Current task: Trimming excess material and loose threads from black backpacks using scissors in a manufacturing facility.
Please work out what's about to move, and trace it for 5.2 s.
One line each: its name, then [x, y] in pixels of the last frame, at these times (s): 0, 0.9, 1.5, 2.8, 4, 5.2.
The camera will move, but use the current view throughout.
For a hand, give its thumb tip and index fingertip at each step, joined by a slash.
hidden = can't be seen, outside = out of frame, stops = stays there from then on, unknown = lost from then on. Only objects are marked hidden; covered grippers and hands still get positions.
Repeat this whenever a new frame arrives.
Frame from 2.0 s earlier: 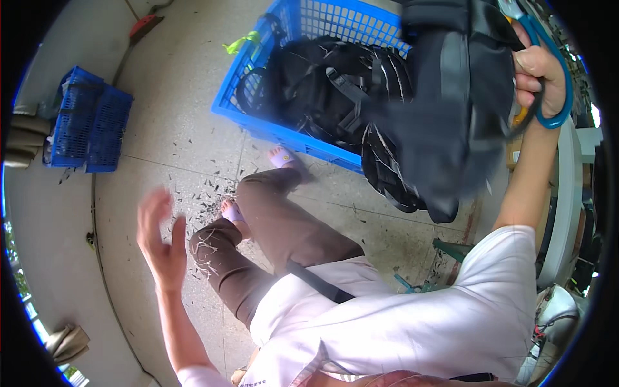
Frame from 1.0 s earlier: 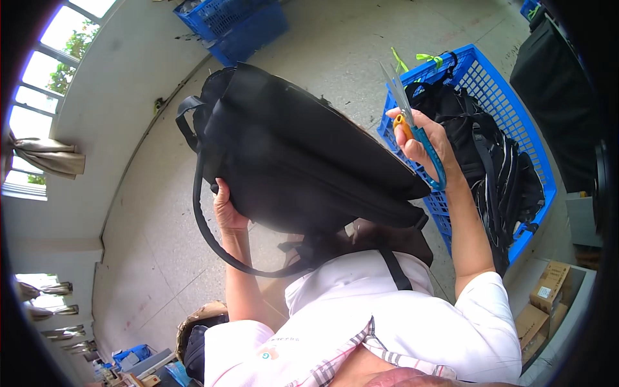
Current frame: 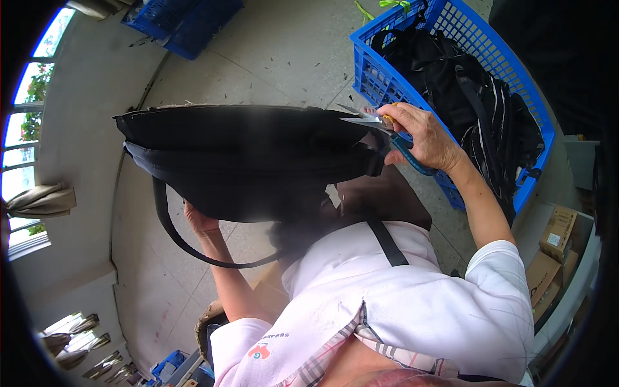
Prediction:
scissors with teal and yellow handles: [391, 130] [371, 115] [366, 125] [308, 103] [278, 97] [288, 70]
black backpack: [251, 163] [256, 161] [254, 159] [245, 149] [245, 147] [251, 142]
right hand: [382, 168]/[383, 117] [371, 160]/[363, 103] [357, 151]/[363, 120] [301, 138]/[299, 90] [273, 146]/[268, 81] [278, 128]/[288, 55]

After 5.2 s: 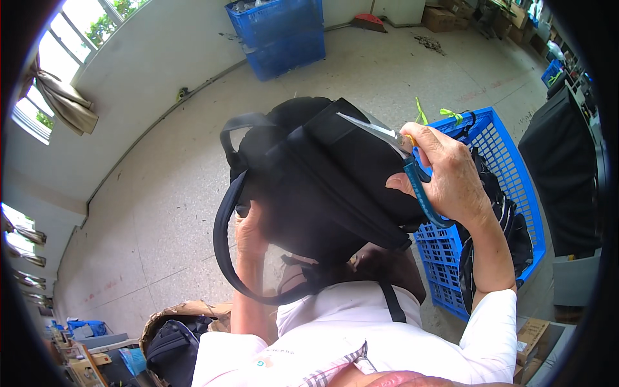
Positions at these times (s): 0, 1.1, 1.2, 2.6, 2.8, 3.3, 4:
scissors with teal and yellow handles: [406, 152] [438, 152] [445, 157] [517, 197] [501, 176] [494, 173] [498, 180]
black backpack: [319, 182] [336, 186] [338, 189] [396, 213] [409, 221] [406, 228] [405, 234]
left hand: [253, 203]/[259, 187] [267, 205]/[271, 188] [268, 206]/[271, 187] [353, 179]/[355, 168] [368, 188]/[375, 173] [370, 193]/[375, 180] [375, 200]/[378, 186]
right hand: [385, 184]/[408, 141] [421, 190]/[436, 145] [431, 199]/[440, 152] [497, 228]/[503, 172] [494, 229]/[496, 158] [486, 225]/[484, 158] [492, 215]/[500, 168]

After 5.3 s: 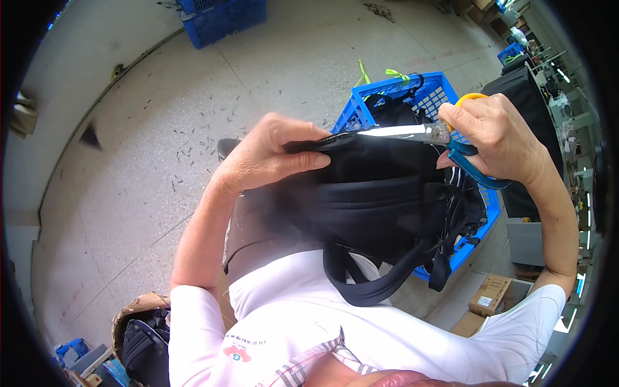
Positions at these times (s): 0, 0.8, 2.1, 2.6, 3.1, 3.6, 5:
scissors with teal and yellow handles: [447, 137] [434, 112] [360, 170] [346, 135] [268, 119] [309, 124] [443, 196]
black backpack: [363, 198] [345, 184] [262, 178] [269, 175] [275, 183] [240, 208] [153, 333]
left hand: [328, 164]/[334, 145] [243, 159]/[244, 136] [180, 122]/[180, 107] [188, 130]/[192, 112] [202, 147]/[202, 124] [188, 142]/[183, 108] [119, 296]/[105, 295]
right hand: [442, 164]/[450, 120] [415, 144]/[404, 110] [347, 205]/[356, 161] [335, 173]/[343, 121] [256, 168]/[265, 118] [301, 151]/[289, 118] [434, 194]/[442, 192]

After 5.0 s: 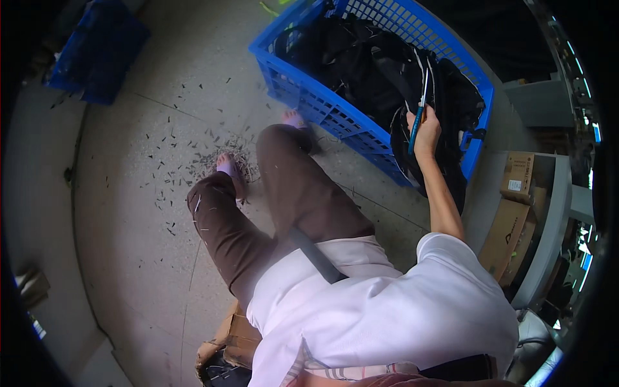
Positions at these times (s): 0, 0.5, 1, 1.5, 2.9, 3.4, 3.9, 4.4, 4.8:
scissors with teal and yellow handles: [420, 111] [456, 141] [427, 119] [447, 112] [409, 184] [378, 99] [327, 135] [376, 131] [362, 132]
black backpack: [416, 102] [416, 102] [407, 133] [420, 122] [275, 222] [247, 184] [260, 216] [264, 198] [263, 201]
left hand: [184, 363]/[175, 369] [281, 185]/[262, 164] [263, 183]/[250, 170] [227, 175]/[231, 170] [213, 172]/[207, 174] [145, 234]/[131, 241] [198, 203]/[201, 193] [198, 182]/[205, 174] [194, 187]/[200, 179]
right hand: [407, 115]/[417, 107] [444, 146]/[454, 139] [429, 122]/[435, 111] [443, 118]/[447, 102] [390, 235]/[373, 179] [344, 142]/[340, 99] [312, 184]/[296, 139] [366, 167]/[370, 107] [356, 162]/[357, 104]

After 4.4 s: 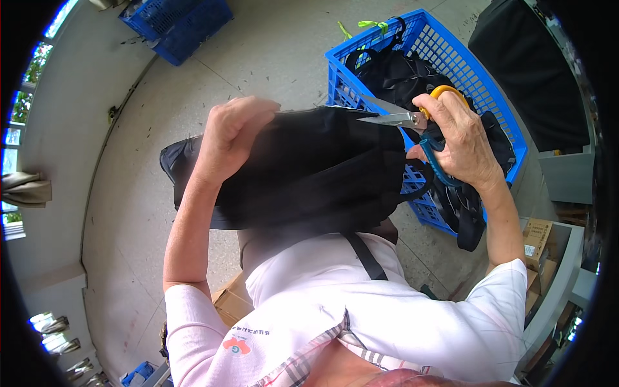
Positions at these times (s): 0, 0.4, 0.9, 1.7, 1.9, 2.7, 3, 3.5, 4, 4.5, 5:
scissors with teal and yellow handles: [420, 124] [409, 122] [398, 122] [398, 123] [407, 115] [366, 98] [424, 111] [425, 127] [410, 117] [399, 117] [385, 114]
black backpack: [305, 172] [302, 174] [299, 178] [298, 184] [299, 183] [292, 174] [300, 174] [301, 175] [299, 178] [296, 183] [294, 184]
left hand: [264, 118]/[273, 113] [258, 121]/[267, 116] [258, 126]/[267, 121] [261, 139]/[266, 133] [255, 139]/[262, 134] [199, 170]/[194, 150] [195, 168]/[191, 149] [197, 166]/[191, 148] [192, 175]/[183, 158] [192, 178]/[184, 164] [191, 182]/[183, 169]
right hand: [406, 154]/[419, 103] [399, 147]/[410, 99] [391, 145]/[400, 99] [396, 145]/[402, 105] [403, 145]/[412, 108] [361, 132]/[351, 106] [421, 148]/[411, 107] [415, 162]/[415, 115] [422, 177]/[408, 111] [400, 163]/[403, 112] [388, 158]/[386, 103]

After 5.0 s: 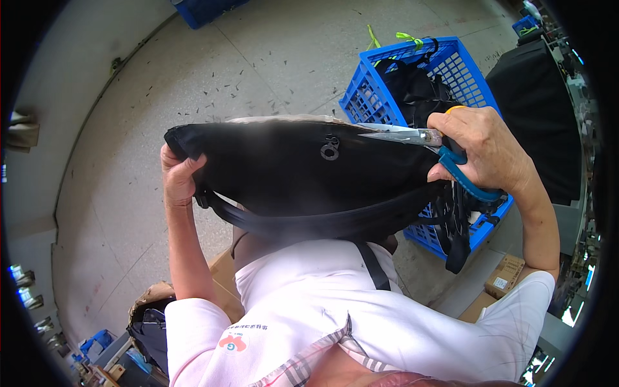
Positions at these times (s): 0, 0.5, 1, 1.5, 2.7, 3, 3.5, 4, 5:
scissors with teal and yellow handles: [435, 140] [424, 132] [411, 133] [389, 123] [367, 129] [343, 122] [324, 121] [317, 124] [277, 131]
black backpack: [309, 180] [304, 181] [300, 180] [295, 180] [279, 185] [276, 185] [277, 185] [269, 188] [244, 196]
left hand: [202, 158]/[196, 140] [201, 162]/[194, 144] [200, 165]/[194, 146] [201, 167]/[192, 149] [200, 177]/[192, 153] [201, 178]/[194, 152] [205, 178]/[199, 151] [204, 183]/[201, 159] [202, 186]/[196, 162]
right hand: [429, 182]/[437, 130] [422, 186]/[428, 119] [404, 175]/[413, 123] [386, 167]/[392, 109] [370, 175]/[372, 116] [350, 165]/[344, 104] [330, 160]/[325, 104] [323, 163]/[317, 113] [281, 171]/[282, 121]

